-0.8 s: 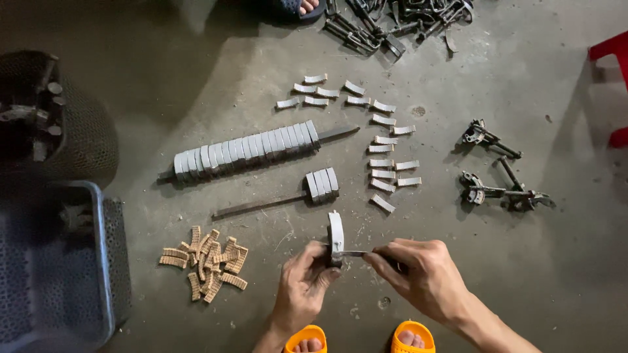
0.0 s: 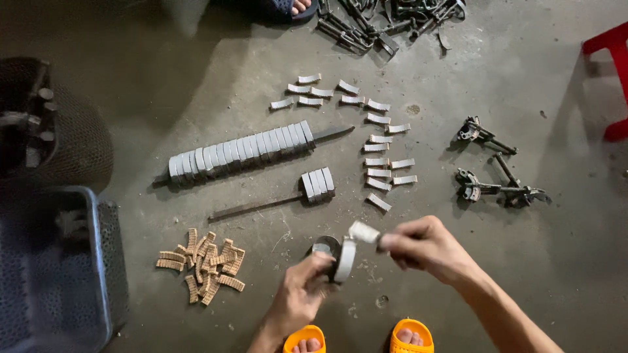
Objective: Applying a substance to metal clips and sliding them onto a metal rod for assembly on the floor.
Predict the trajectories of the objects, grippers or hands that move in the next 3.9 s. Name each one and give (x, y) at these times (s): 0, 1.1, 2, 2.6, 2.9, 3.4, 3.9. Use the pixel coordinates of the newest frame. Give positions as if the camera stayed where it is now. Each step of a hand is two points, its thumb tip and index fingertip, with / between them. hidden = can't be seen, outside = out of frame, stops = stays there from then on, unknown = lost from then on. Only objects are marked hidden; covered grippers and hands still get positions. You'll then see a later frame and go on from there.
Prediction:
curved silver metal clip: (344, 260) (303, 186) stops
small metal cup of paste: (326, 248) (327, 243) (309, 244) (318, 246) stops
flat metal spatula: (373, 236) (370, 231) (358, 246) (347, 259) (349, 264) (346, 254) (346, 258)
left hand: (337, 287)/(340, 268) (334, 259)/(310, 227) (288, 229)/(316, 219) (307, 236)/(320, 225) (305, 230)/(326, 228) stops
right hand: (385, 242)/(380, 252) (378, 242)/(372, 233) (348, 256)/(346, 241) (357, 268)/(353, 262) (367, 274)/(363, 262) (358, 261)/(352, 249) (360, 261)/(356, 256)

